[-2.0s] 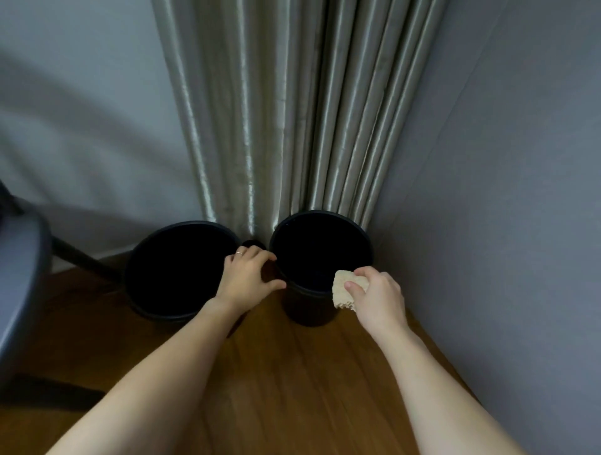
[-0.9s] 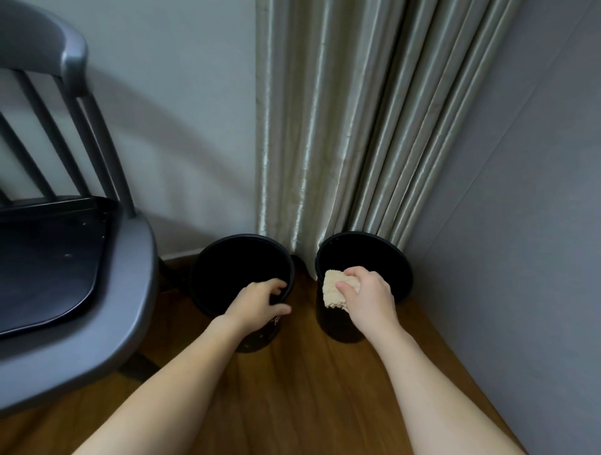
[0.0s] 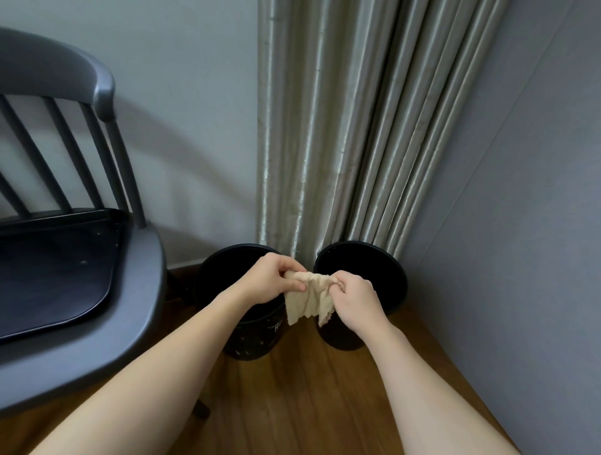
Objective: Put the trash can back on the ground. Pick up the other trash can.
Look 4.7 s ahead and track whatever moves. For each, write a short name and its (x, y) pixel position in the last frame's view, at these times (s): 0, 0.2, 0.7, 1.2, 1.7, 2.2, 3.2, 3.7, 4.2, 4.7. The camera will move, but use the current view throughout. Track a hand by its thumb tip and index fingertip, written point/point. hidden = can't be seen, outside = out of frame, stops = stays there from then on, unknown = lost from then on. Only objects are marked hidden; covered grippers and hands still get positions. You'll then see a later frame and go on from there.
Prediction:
black trash can with white deer print: (246, 300) (246, 300) (246, 300) (246, 300) (246, 300) (245, 295) (240, 278) outside outside outside
beige rag: (309, 296) (311, 293) (328, 292) (328, 283) (314, 288) (316, 290) (288, 223) outside outside outside
left hand: (308, 289)/(309, 277) (306, 285)/(306, 278) (318, 274)/(331, 250) (325, 264)/(325, 255) (297, 299)/(296, 276) (271, 324)/(274, 312) (236, 211)/(256, 189) outside outside outside
right hand: (333, 284)/(325, 294) (340, 278)/(327, 283) (331, 269)/(326, 262) (337, 248)/(316, 253) (313, 271)/(315, 279) (316, 287)/(320, 283) (273, 219)/(291, 197) outside outside outside

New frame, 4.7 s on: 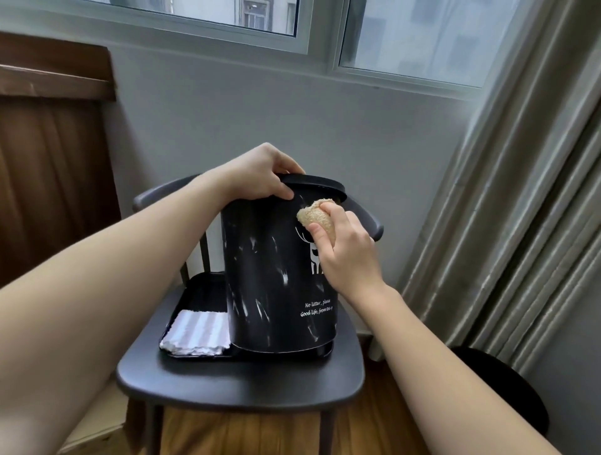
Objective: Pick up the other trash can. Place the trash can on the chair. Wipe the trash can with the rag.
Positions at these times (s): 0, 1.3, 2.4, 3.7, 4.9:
beige rag: (316, 217) (311, 202) (302, 201) (303, 207) (297, 237)
left hand: (288, 196)/(308, 181) (288, 197)/(310, 187) (292, 198)/(310, 184) (283, 205)/(307, 180) (290, 208)/(308, 177)
right hand: (314, 223)/(319, 203) (311, 211)/(316, 195) (299, 208)/(305, 192) (308, 213)/(309, 194) (305, 243)/(305, 222)

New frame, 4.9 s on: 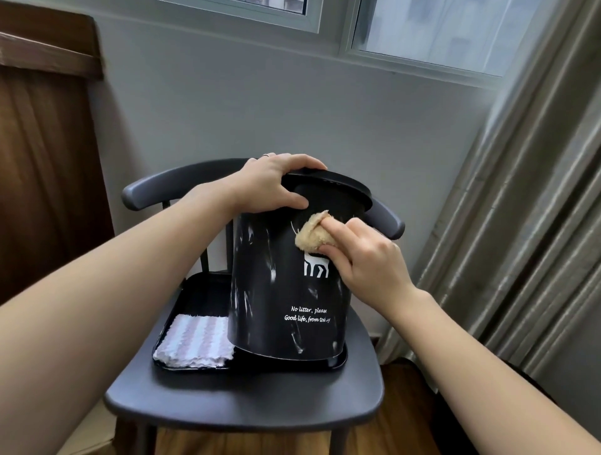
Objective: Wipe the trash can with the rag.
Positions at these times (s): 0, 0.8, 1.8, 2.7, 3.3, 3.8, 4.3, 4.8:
beige rag: (315, 235) (312, 248) (310, 270) (309, 282) (294, 316) (289, 340) (290, 348) (292, 348)
right hand: (325, 242)/(323, 218) (320, 256)/(322, 231) (318, 278)/(320, 254) (320, 284)/(318, 263) (304, 323)/(303, 306) (300, 344)/(296, 328) (302, 351)/(298, 336) (303, 349)/(301, 337)

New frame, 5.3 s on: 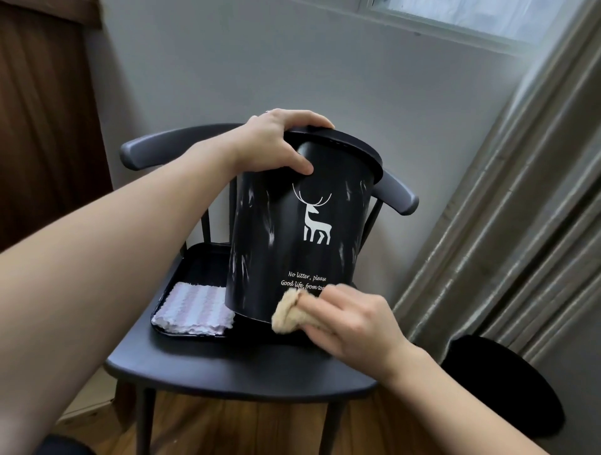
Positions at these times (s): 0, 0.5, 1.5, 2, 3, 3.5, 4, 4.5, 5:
black trash can with white deer print: (298, 228) (299, 228) (298, 237) (299, 241) (291, 238) stops
beige rag: (292, 312) (305, 305) (305, 278) (317, 236) (341, 165) (331, 176) (331, 184) (327, 184) (324, 202)
left hand: (314, 171)/(337, 129) (308, 165)/(328, 131) (317, 183)/(342, 128) (313, 182)/(347, 129) (310, 178)/(343, 129) (310, 183)/(347, 136) (309, 182)/(347, 133) stops
right hand: (306, 310)/(303, 296) (312, 312)/(319, 294) (316, 283)/(316, 265) (328, 239)/(328, 221) (348, 167)/(349, 146) (344, 177)/(340, 160) (346, 184)/(338, 167) (340, 187)/(336, 168) (335, 207)/(335, 187)

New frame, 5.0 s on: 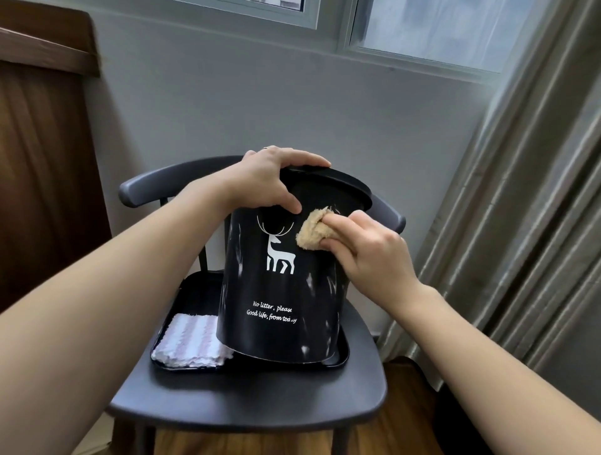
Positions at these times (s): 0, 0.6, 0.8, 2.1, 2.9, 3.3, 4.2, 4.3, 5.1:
black trash can with white deer print: (287, 265) (288, 265) (288, 265) (284, 259) (283, 258) (281, 256) (281, 254) (282, 255) (284, 262)
beige rag: (316, 230) (304, 283) (303, 309) (298, 326) (308, 298) (307, 316) (300, 342) (300, 342) (303, 261)
left hand: (298, 211)/(334, 163) (301, 211)/(332, 160) (301, 211)/(334, 160) (293, 210)/(321, 164) (292, 208)/(318, 163) (284, 206)/(310, 162) (284, 198)/(308, 156) (300, 210)/(321, 155) (290, 217)/(327, 162)
right hand: (326, 234)/(324, 216) (316, 288)/(314, 271) (318, 307)/(311, 293) (311, 325)/(306, 310) (321, 298)/(319, 282) (319, 317)/(318, 302) (311, 343)/(310, 328) (311, 343)/(309, 327) (312, 267)/(314, 249)

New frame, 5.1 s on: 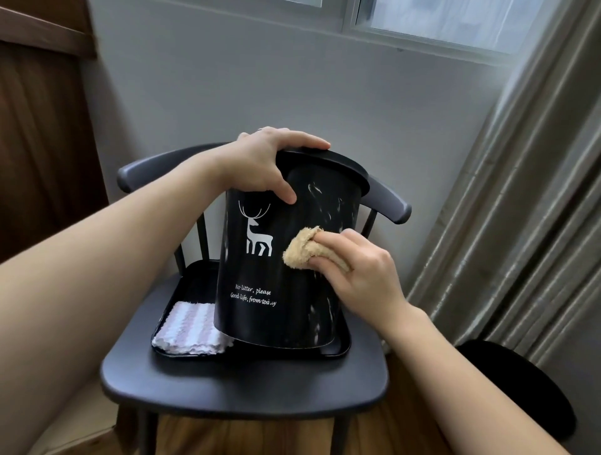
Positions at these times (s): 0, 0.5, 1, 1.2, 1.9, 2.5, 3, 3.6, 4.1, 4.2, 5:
beige rag: (304, 249) (309, 202) (321, 182) (307, 226) (324, 188) (320, 230) (320, 229) (301, 285) (298, 311) (305, 265) (299, 340)
left hand: (291, 203)/(330, 145) (298, 204)/(334, 145) (285, 203)/(329, 145) (284, 204)/(327, 143) (291, 208)/(333, 151) (299, 205)/(328, 145) (308, 205)/(335, 146) (299, 200)/(330, 142) stops
right hand: (314, 255)/(316, 236) (319, 205)/(318, 185) (329, 185)/(327, 164) (322, 226)/(314, 211) (336, 193)/(335, 173) (331, 236)/(331, 218) (332, 236)/(334, 215) (310, 286)/(308, 268) (309, 308)/(306, 289) (315, 267)/(317, 248) (309, 338)/(306, 323)

